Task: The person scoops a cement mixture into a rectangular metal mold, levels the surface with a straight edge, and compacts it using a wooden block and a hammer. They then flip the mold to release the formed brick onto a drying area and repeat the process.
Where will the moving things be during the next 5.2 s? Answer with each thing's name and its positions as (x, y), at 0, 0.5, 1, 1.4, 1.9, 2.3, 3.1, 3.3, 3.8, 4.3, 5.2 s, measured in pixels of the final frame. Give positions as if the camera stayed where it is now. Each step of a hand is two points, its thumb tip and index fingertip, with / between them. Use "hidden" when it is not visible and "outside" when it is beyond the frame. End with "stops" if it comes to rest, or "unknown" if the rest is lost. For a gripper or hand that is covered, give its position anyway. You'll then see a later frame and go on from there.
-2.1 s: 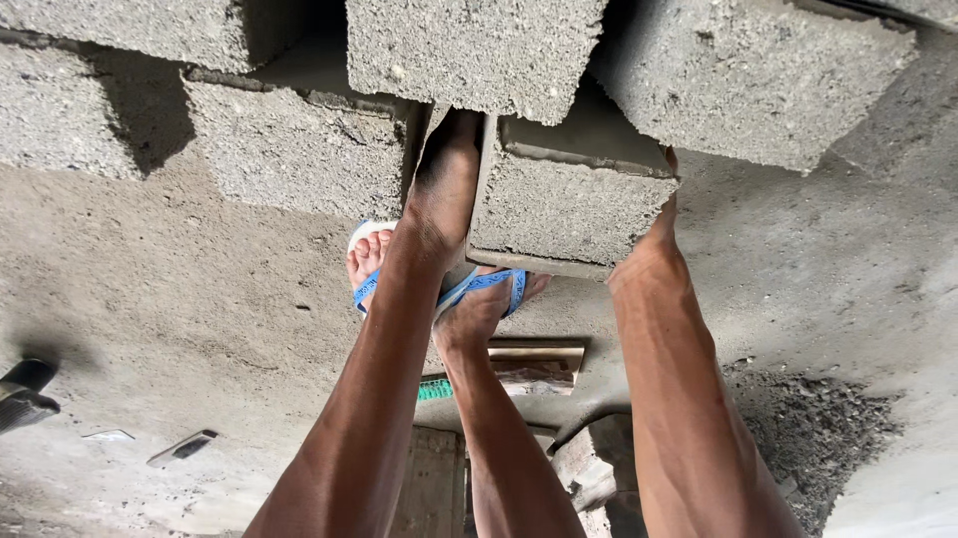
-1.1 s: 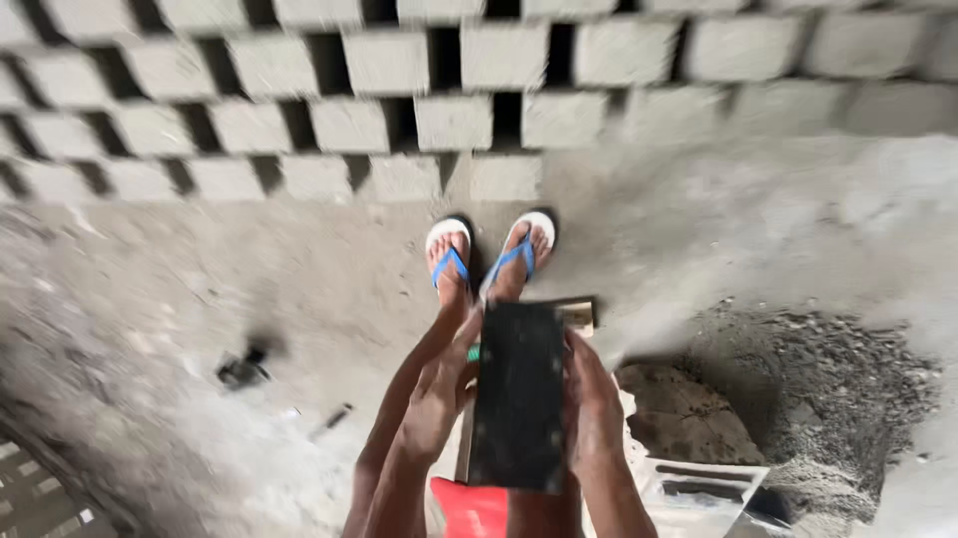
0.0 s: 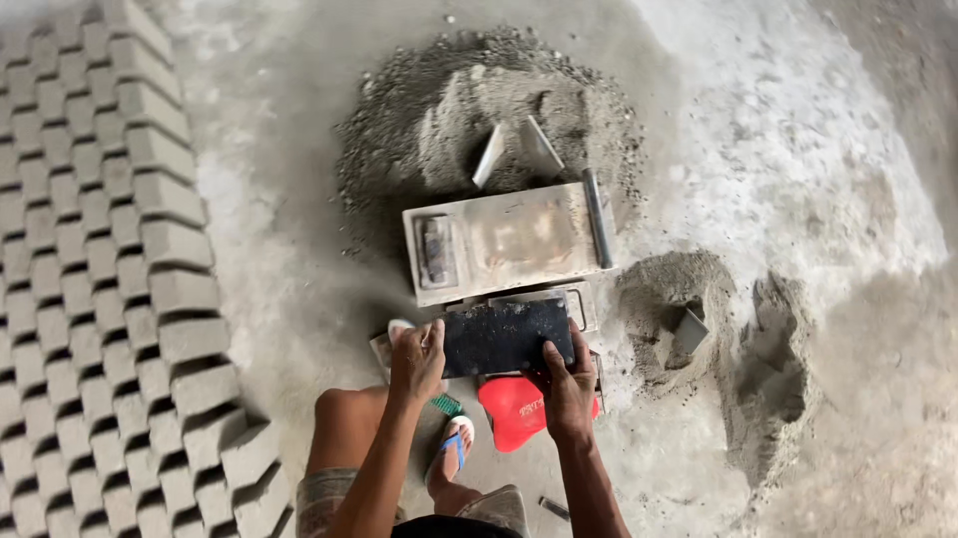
black rectangular base plate: (506, 336) (535, 231) (547, 230) (525, 236) stops
rectangular metal mold with handles: hidden hidden (533, 318) (533, 318) (533, 318) (533, 318) (546, 302) (537, 252) (530, 233) stops
light metal scraper plate: (488, 155) (488, 155) (488, 155) (488, 155) (488, 155) (488, 155) (488, 155) (488, 155) (488, 155) (494, 146) (440, 166)
gray metal scraper plate: (542, 148) (542, 148) (542, 148) (542, 148) (542, 148) (542, 148) (542, 148) (542, 148) (542, 148) (539, 149) (515, 151)
left hand: (437, 327)/(432, 357) (498, 204)/(483, 209) (521, 217)/(509, 222) (506, 229)/(492, 230) (515, 253)/(510, 255) (488, 319)/(484, 328) (476, 289)/(485, 303) (467, 246)/(475, 257) (465, 202)/(461, 205) (485, 151)/(481, 151) (446, 182)/(444, 177)
right hand: (548, 351)/(569, 326) (586, 231)/(595, 225) (593, 227)/(593, 222) (562, 226)/(562, 221) (559, 233)/(561, 254) (575, 307)/(570, 298) (613, 273)/(611, 284) (605, 224)/(597, 236) (593, 197)/(592, 203) (548, 148)/(548, 148) (520, 157)/(519, 169)

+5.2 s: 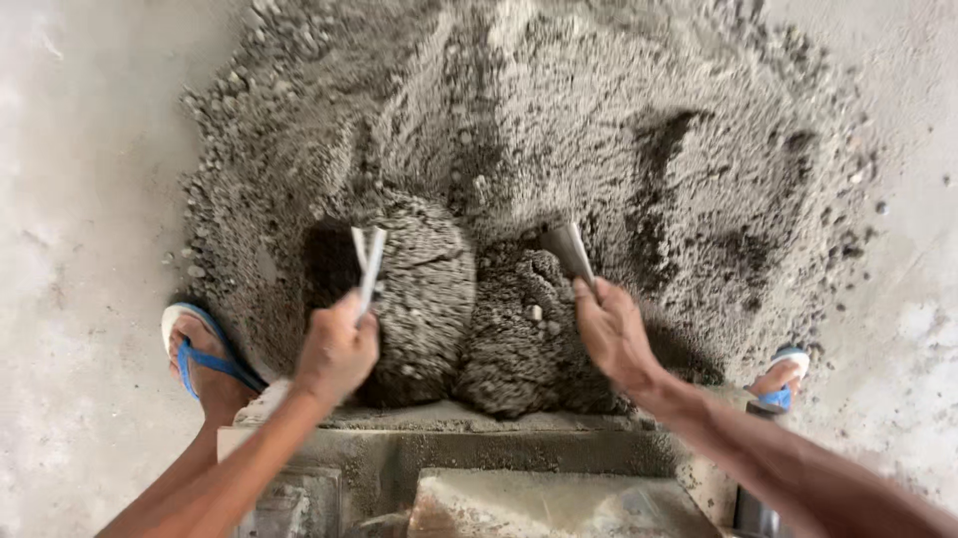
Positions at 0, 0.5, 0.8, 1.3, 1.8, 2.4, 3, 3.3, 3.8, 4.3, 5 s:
light metal scraper plate: (367, 276) (445, 273) (463, 346) (532, 510) outside (410, 430) outside outside outside outside outside
gray metal scraper plate: (572, 266) (638, 274) (761, 354) outside outside (597, 468) outside outside outside outside outside
left hand: (373, 324)/(378, 298) (448, 318)/(436, 290) (455, 464)/(456, 417) outside outside (418, 505)/(400, 441) outside outside outside outside outside
right hand: (582, 289)/(571, 321) (630, 310)/(618, 300) (741, 434)/(713, 386) outside outside (639, 510)/(620, 468) outside outside outside outside outside

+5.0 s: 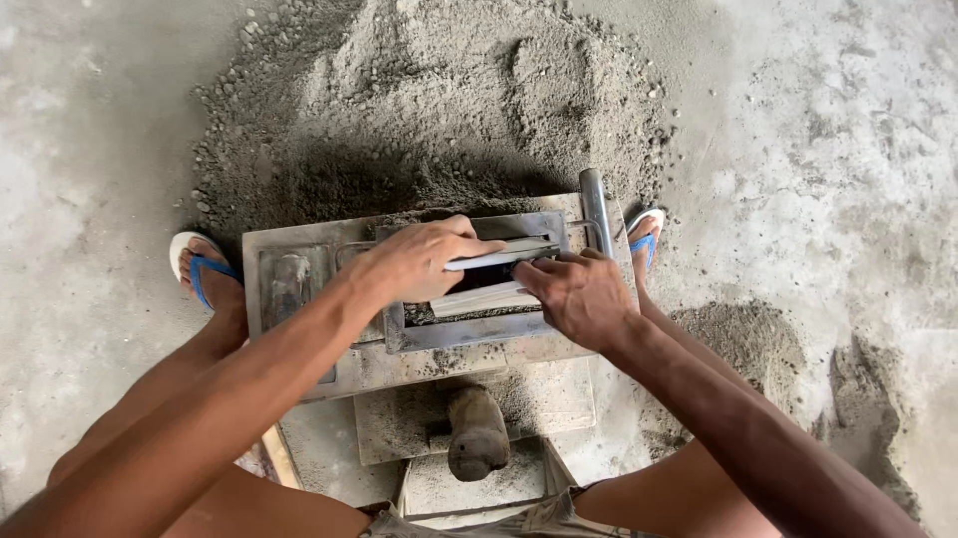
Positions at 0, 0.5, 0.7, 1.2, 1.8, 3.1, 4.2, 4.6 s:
light metal scraper plate: (486, 254) (325, 283) (366, 144) (427, 146) stops
gray metal scraper plate: (491, 299) (618, 288) (571, 124) (510, 140) stops
wooden press block: (275, 456) hidden hidden hidden hidden outside (529, 239) (525, 299)
metal pipe hammer: (596, 224) (596, 224) (596, 224) (596, 224) (596, 224) (596, 224) (628, 245) (611, 228)
left hand: (456, 284)/(491, 260) (322, 308)/(311, 296) (352, 162)/(349, 148) (366, 168)/(358, 189) (300, 255)/(310, 267) outside (545, 294)/(517, 248) (541, 308)/(516, 244)
right hand: (539, 280)/(524, 289) (616, 301)/(618, 326) (572, 140)/(576, 158) (557, 165)/(564, 156) (595, 214)/(586, 213) (222, 269)/(212, 265) (632, 216)/(620, 221) (604, 233)/(606, 199)

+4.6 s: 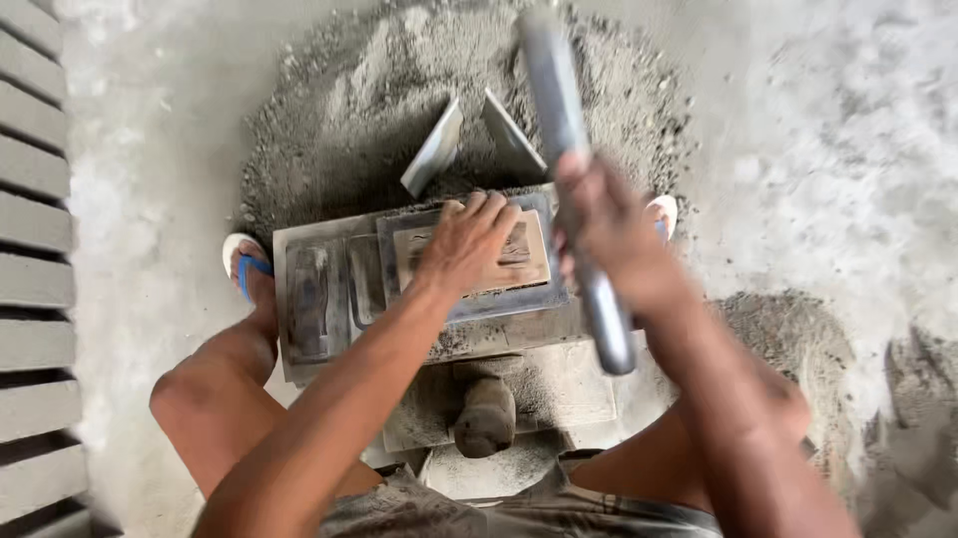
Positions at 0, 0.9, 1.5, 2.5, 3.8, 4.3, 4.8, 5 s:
wooden press block: (476, 254) (472, 251) (471, 248) (472, 263) (478, 246) (275, 216) (240, 460) (251, 455)
metal pipe hammer: (576, 194) (527, 221) (496, 298) (502, 268) (563, 242) stops
left hand: (533, 284)/(509, 224) (428, 308)/(419, 233) (436, 307)/(419, 234) (441, 313)/(423, 237) (502, 283)/(485, 240) (313, 263)/(274, 207) (241, 444)/(232, 431) (254, 442)/(241, 428)
right hand: (566, 198)/(578, 169) (479, 257)/(478, 258) (478, 273)/(472, 308) (491, 280)/(480, 307) (540, 262)/(525, 235) (310, 236)/(297, 194) (217, 462)/(214, 424) (215, 456)/(220, 413)

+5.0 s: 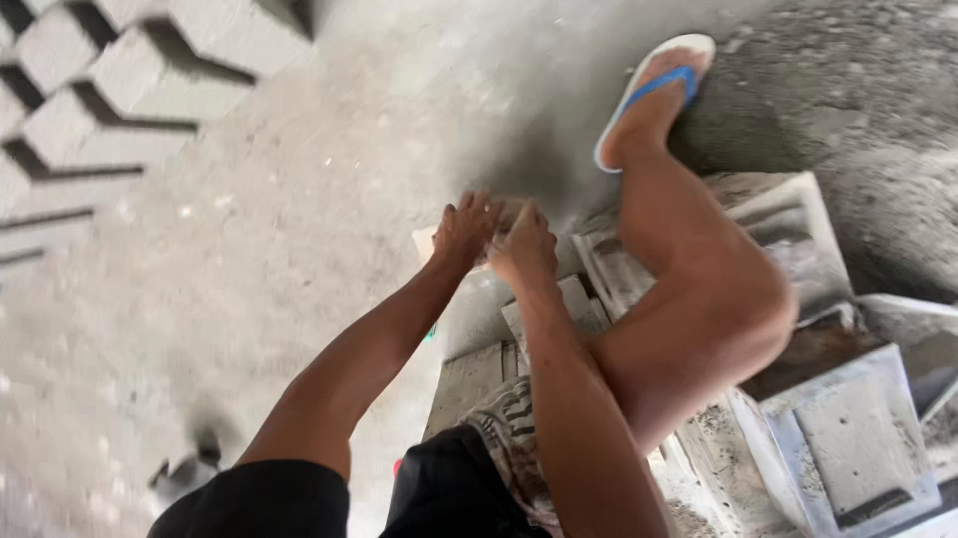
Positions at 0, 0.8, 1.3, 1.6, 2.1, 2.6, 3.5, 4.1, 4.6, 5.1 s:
wooden press block: (476, 236) (562, 299) stops
left hand: (495, 237)/(502, 215) (886, 525)/(942, 514) outside outside outside outside outside (931, 485)/(955, 462) (954, 407)/outside (915, 470)/(951, 448)
right hand: (503, 238)/(534, 206) (919, 517)/outside outside outside outside outside outside outside outside outside

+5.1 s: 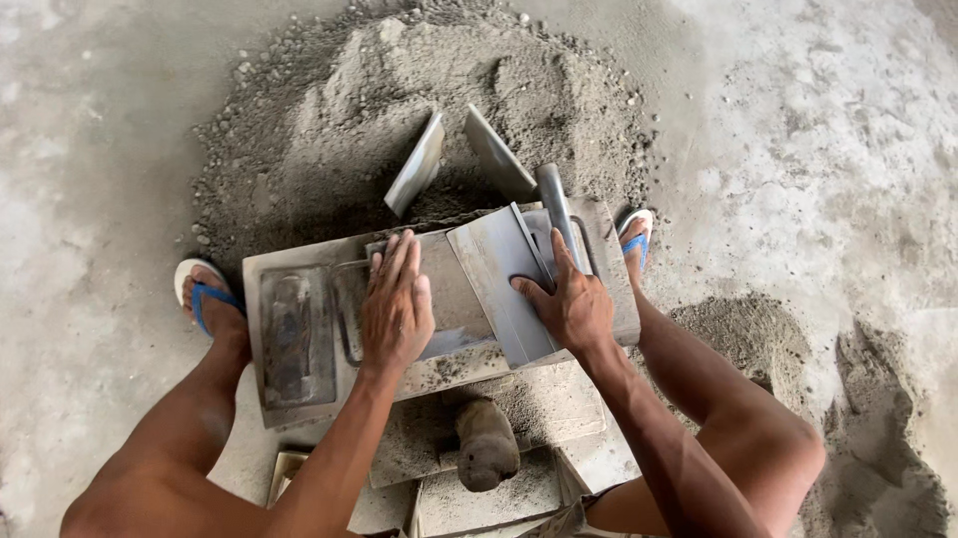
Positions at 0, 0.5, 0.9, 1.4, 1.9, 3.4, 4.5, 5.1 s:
flat steel finishing trowel: (509, 285) (566, 266) (528, 248) (550, 282) (430, 295) (551, 260) (898, 336) hidden
left hand: (421, 287)/(418, 249) (421, 288)/(417, 251) (421, 283)/(420, 246) (408, 282)/(411, 244) (269, 311)/(275, 260) (368, 296)/(373, 253) (767, 310)/(789, 296) (697, 306)/(700, 290)
right hand: (516, 291)/(558, 243) (591, 261)/(597, 249) (542, 263)/(547, 230) (550, 291)/(582, 280) (441, 304)/(483, 287) (547, 276)/(579, 277) (912, 355)/(953, 319) (804, 319)/(779, 282)

